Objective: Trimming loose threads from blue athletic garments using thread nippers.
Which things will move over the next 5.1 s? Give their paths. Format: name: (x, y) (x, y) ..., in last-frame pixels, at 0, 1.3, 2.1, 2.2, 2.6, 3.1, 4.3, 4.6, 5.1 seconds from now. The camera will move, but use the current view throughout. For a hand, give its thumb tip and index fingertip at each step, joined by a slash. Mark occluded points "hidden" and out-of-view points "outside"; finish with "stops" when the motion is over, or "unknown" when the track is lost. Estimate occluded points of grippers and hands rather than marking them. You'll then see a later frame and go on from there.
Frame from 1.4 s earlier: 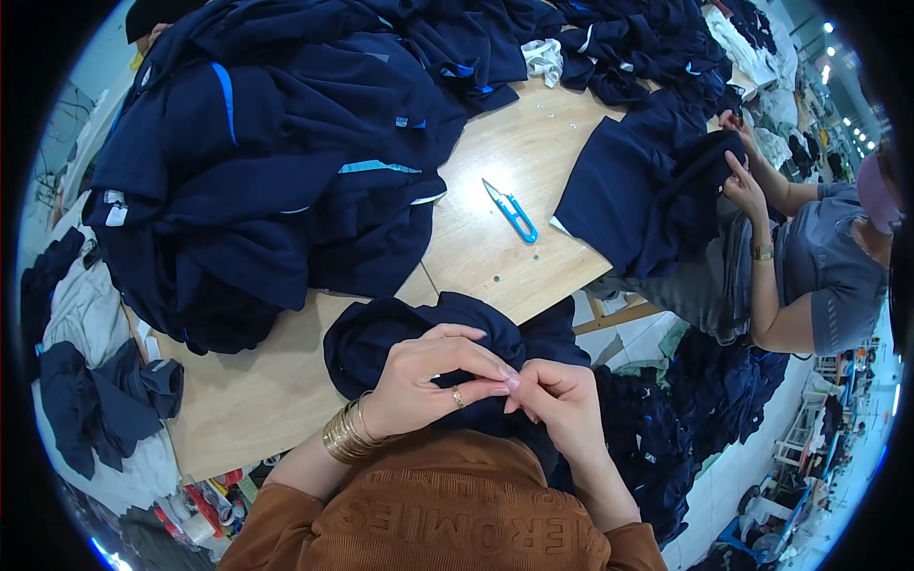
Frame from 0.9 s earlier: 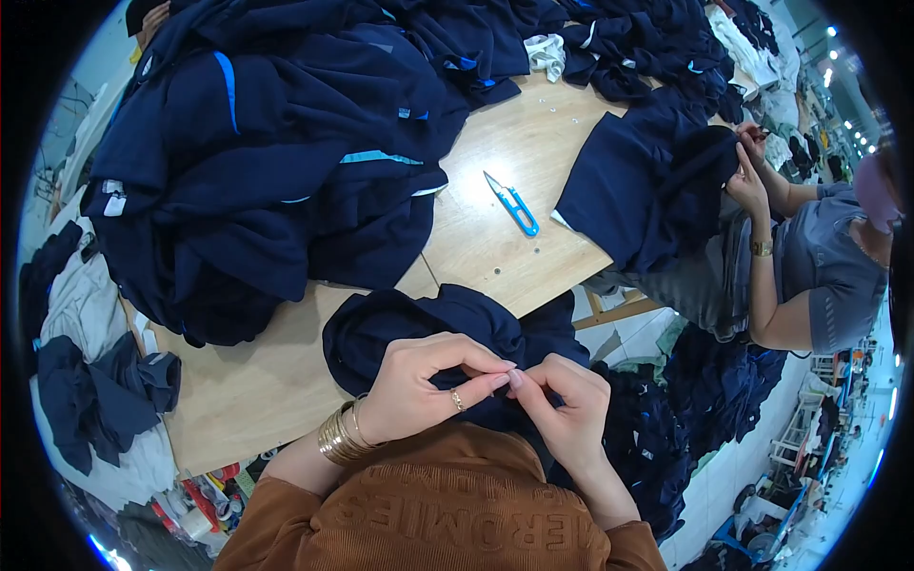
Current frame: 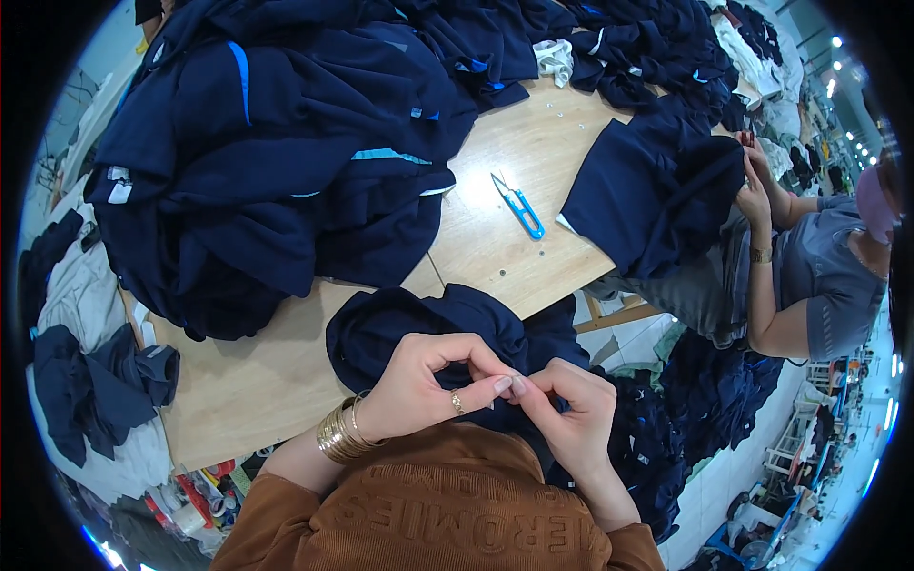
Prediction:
navy garment with white label: (443, 328) (443, 328) (487, 362) (518, 365) (549, 371) (642, 376) (601, 383) (650, 408) (511, 394)
left hand: (502, 389)/(507, 379) (511, 372)/(498, 380) (405, 319)/(403, 304) (428, 340)/(423, 331) (475, 286)/(468, 285) (533, 323)/(526, 316) (518, 349)/(532, 341) (504, 336)/(520, 335) (501, 333)/(514, 333)
right hand: (514, 382)/(525, 389) (509, 384)/(513, 391) (577, 333)/(581, 325) (607, 327)/(611, 320) (566, 384)/(572, 368) (655, 388)/(670, 370) (650, 399)/(641, 400) (637, 401)/(644, 405) (496, 400)/(506, 394)

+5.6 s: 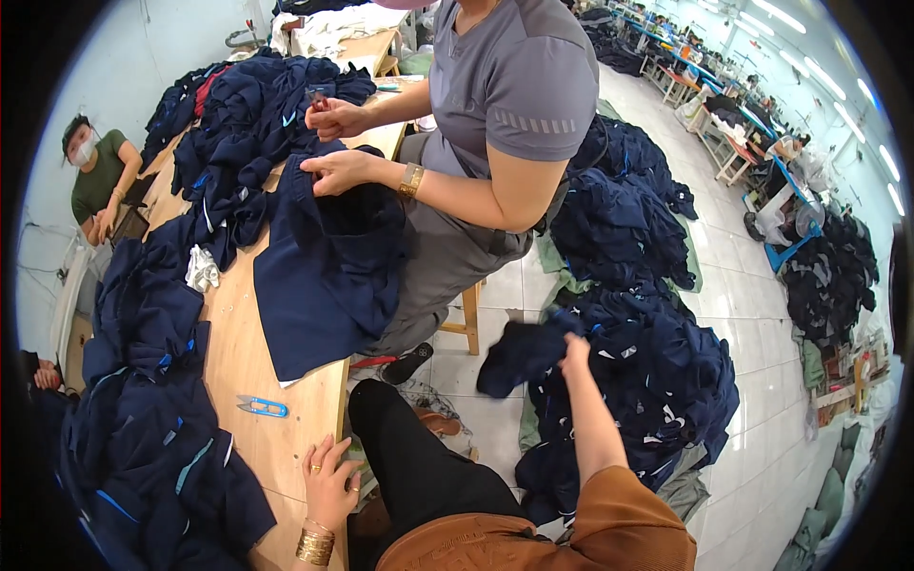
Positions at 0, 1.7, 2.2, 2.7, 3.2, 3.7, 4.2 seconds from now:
blue thread nippers: (264, 407) (264, 407) (264, 407) (264, 407) (260, 401) (300, 412) (348, 470)
left hand: (355, 475)/(358, 469) (367, 469)/(369, 461) (368, 471)/(367, 463) (371, 468)/(368, 461) (373, 465)/(372, 455) (347, 478)/(348, 470) (131, 526)/(131, 519)
right hand: (564, 333)/(566, 329) (520, 383)/(520, 381) (481, 390)/(480, 391) (391, 325)/(387, 323) (275, 405)/(264, 384) (312, 402)/(315, 399) (354, 460)/(364, 459)

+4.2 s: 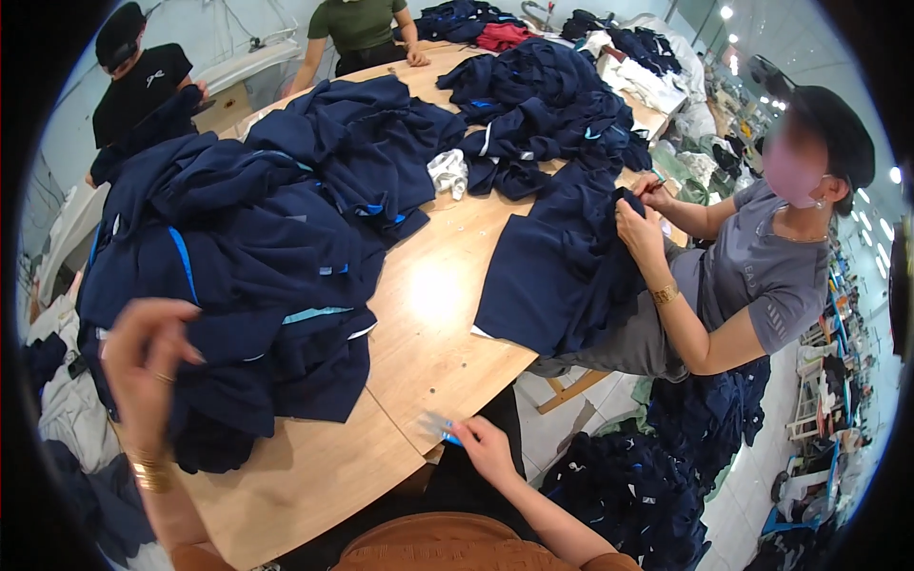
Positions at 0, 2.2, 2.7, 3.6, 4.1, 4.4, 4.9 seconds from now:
blue thread nippers: (446, 431) (429, 476) (596, 286) (491, 388) (452, 416) (447, 440) (472, 435)
navy shorts with light blue stripes: hidden (163, 406) (294, 399) (360, 412) (353, 414) (347, 421) (335, 429)
right hand: (452, 425)/(454, 429) (394, 516)/(370, 458) (556, 281)/(553, 271) (464, 389)/(473, 390) (433, 413)/(433, 405) (434, 428)/(424, 416) (444, 432)/(440, 425)

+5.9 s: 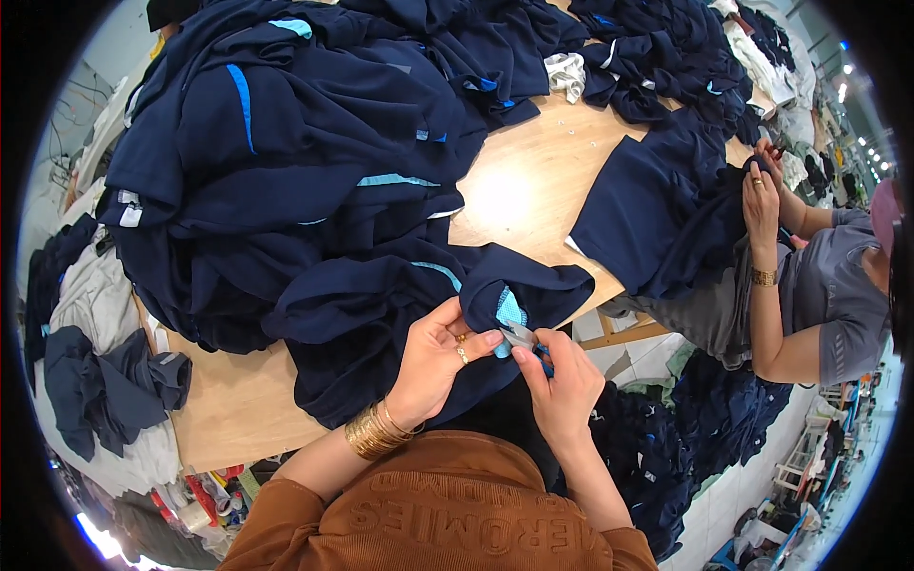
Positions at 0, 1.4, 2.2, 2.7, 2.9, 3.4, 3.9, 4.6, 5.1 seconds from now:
left hand: (497, 337)/(497, 303) (495, 337)/(493, 303) (496, 339)/(491, 302) (499, 339)/(493, 304) (497, 341)/(494, 306) (484, 326)/(497, 321) (483, 332)/(487, 353) (491, 336)/(477, 359) (490, 334)/(489, 340)

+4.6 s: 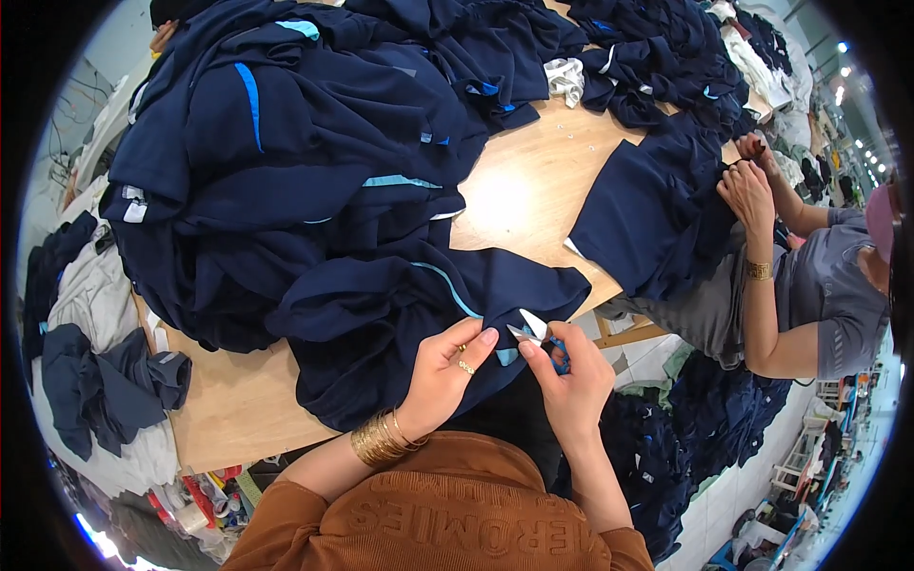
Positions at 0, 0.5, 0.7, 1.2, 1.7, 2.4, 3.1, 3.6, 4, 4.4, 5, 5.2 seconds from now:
blue thread nippers: (541, 338) (539, 347) (537, 346) (534, 346) (543, 311) (632, 318) (551, 293) (521, 345) (606, 121) (537, 236) (562, 338) (593, 345)
navy shorts with light blue stripes: (410, 324) (410, 322) (409, 323) (409, 323) (408, 320) (423, 328) (401, 324) (416, 313) (365, 213) (477, 282) (512, 264) (518, 263)
left hand: (494, 333)/(480, 356) (493, 332)/(492, 338) (491, 335)/(493, 338) (491, 332)/(492, 340) (475, 334)/(475, 335) (403, 337)/(403, 342) (516, 328)/(518, 283) (371, 208)/(412, 209) (131, 188)/(215, 86) (356, 300)/(387, 288) (475, 348)/(489, 336) (486, 342)/(504, 333)
right hand: (522, 344)/(551, 335) (523, 353)/(548, 343) (520, 351)/(545, 342) (521, 350)/(544, 342) (544, 321)/(547, 290) (603, 308)/(605, 292) (531, 306)/(536, 294) (497, 347)/(515, 321) (540, 144)/(526, 104) (500, 241)/(492, 230) (518, 343)/(525, 333) (555, 335)/(560, 327)

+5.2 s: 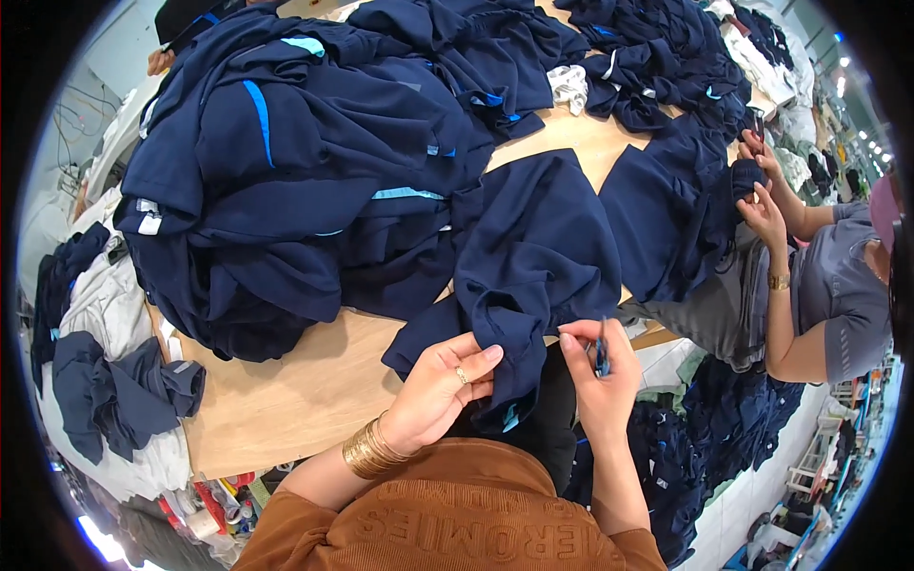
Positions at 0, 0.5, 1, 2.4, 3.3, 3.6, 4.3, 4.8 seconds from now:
blue thread nippers: (601, 351) (564, 379) (558, 375) (566, 368) (562, 371) (559, 369) (562, 319) (612, 316)
navy shorts with light blue stripes: (526, 271) (528, 271) (529, 274) (529, 274) (528, 275) (530, 274) (509, 288) (497, 287)
left hand: (496, 349)/(514, 340) (508, 348)/(519, 323) (513, 349)/(520, 327) (521, 370)/(531, 349) (520, 371)/(533, 358) (523, 374)/(535, 359) (392, 288)/(416, 284) (349, 285)/(360, 276)
right hand: (563, 342)/(568, 334) (545, 385)/(569, 369) (543, 381)/(566, 368) (547, 373)/(579, 350) (544, 375)/(570, 358) (541, 373)/(566, 356) (555, 328)/(561, 307) (595, 306)/(595, 322)

